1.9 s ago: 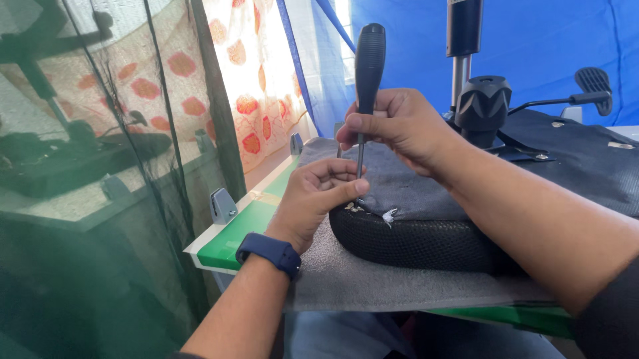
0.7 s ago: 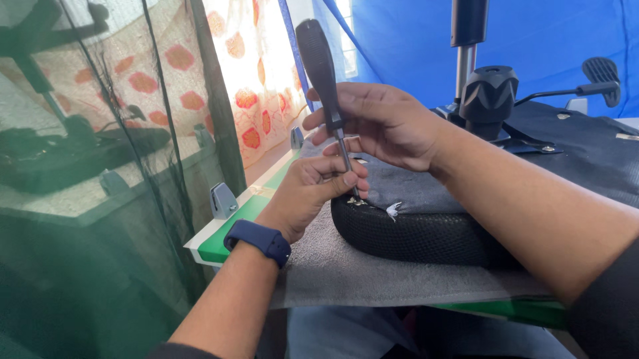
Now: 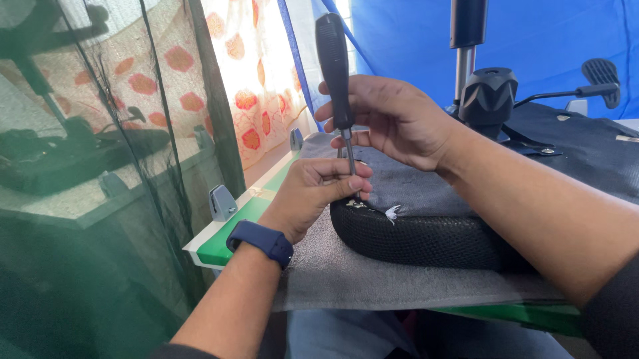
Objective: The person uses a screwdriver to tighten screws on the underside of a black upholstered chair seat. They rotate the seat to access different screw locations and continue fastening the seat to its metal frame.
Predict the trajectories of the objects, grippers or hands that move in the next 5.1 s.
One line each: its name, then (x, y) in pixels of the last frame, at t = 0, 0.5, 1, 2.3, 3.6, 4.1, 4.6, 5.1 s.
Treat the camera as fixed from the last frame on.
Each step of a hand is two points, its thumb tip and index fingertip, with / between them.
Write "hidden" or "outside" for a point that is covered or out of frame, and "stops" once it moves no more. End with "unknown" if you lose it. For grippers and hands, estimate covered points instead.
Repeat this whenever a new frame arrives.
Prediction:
black-handled screwdriver: (339, 97) (352, 95) (340, 93) (358, 91) (362, 94) (358, 91) (347, 95) (352, 94)
right hand: (353, 101)/(329, 96) (345, 113)/(330, 109) (342, 114)/(329, 106) (372, 97)/(333, 102) (341, 125)/(337, 111) (358, 106)/(348, 87) (359, 118)/(336, 97) (367, 99)/(337, 92)

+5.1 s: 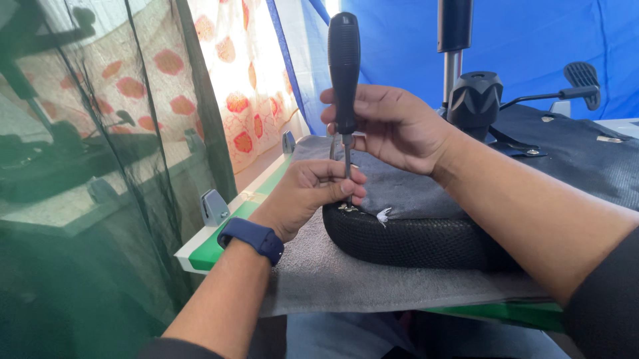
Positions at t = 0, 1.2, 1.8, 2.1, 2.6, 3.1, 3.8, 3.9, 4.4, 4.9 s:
black-handled screwdriver: (344, 95) (348, 94) (352, 92) (359, 91) (357, 93) (352, 88) (359, 90) (351, 89) (369, 91) (376, 94)
left hand: (352, 184)/(360, 179) (357, 184)/(357, 168) (355, 184)/(348, 169) (356, 185)/(350, 169) (354, 184)/(355, 174) (352, 181)/(356, 169) (356, 182)/(358, 169) (352, 182)/(357, 172) (355, 193)/(355, 166) (354, 196)/(358, 171)
right hand: (359, 99)/(329, 93) (355, 108)/(333, 105) (357, 101)/(336, 103) (352, 105)/(343, 109) (358, 92)/(321, 98) (342, 125)/(338, 97) (349, 108)/(340, 89) (356, 102)/(335, 92) (348, 114)/(354, 96) (370, 84)/(341, 95)

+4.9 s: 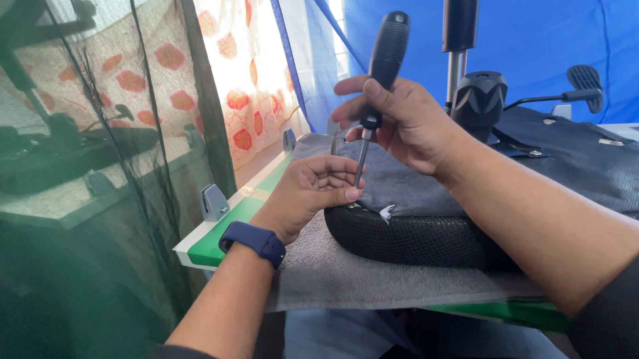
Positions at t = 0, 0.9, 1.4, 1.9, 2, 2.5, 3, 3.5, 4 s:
black-handled screwdriver: (377, 94) (481, 77) (442, 82) (432, 85) (431, 86) (426, 90) (424, 91) (429, 92) (430, 90)
left hand: (355, 196)/(360, 171) (350, 208)/(340, 200) (351, 205)/(349, 199) (352, 205)/(354, 199) (350, 206)/(355, 200) (350, 201)/(352, 196) (345, 197)/(349, 192) (351, 195)/(354, 195) (348, 203)/(348, 197)
right hand: (372, 84)/(342, 95) (483, 47)/(456, 82) (448, 52)/(409, 95) (441, 46)/(407, 90) (440, 45)/(407, 91) (427, 56)/(402, 97) stops

